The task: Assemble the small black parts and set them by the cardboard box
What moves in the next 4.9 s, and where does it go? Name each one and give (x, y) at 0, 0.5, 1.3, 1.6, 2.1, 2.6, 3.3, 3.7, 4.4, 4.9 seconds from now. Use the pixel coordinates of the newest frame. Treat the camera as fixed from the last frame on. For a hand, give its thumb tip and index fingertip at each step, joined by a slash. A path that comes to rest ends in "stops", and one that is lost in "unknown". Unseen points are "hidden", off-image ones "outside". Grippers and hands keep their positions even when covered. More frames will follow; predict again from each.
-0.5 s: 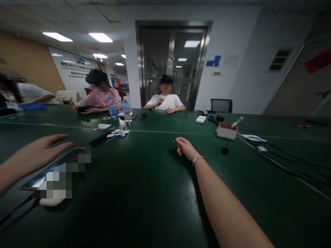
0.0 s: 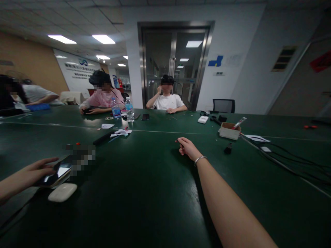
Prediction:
left hand: (56, 165)/(59, 161) (87, 143)/(85, 137) (175, 141)/(176, 143) (174, 143)/(175, 142) (175, 144)/(175, 142) (175, 141)/(174, 146) (169, 135)/(170, 145) (174, 141)/(174, 145) (174, 139)/(174, 141) (174, 140)/(175, 142)
right hand: (177, 138)/(176, 141) (177, 138)/(176, 141) (174, 143)/(176, 142) (177, 143)/(178, 140) (176, 140)/(177, 144) (176, 142)/(177, 144) (172, 144)/(174, 139) (176, 140)/(176, 142) stops

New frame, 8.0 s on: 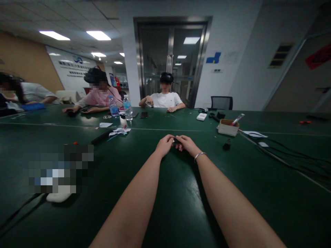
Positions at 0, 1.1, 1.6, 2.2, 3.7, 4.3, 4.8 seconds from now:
left hand: (173, 138)/(175, 139) (172, 139)/(174, 139) (148, 132)/(147, 128) (47, 170)/(54, 150) (72, 143)/(71, 137) (182, 138)/(180, 137) (178, 138)/(175, 139)

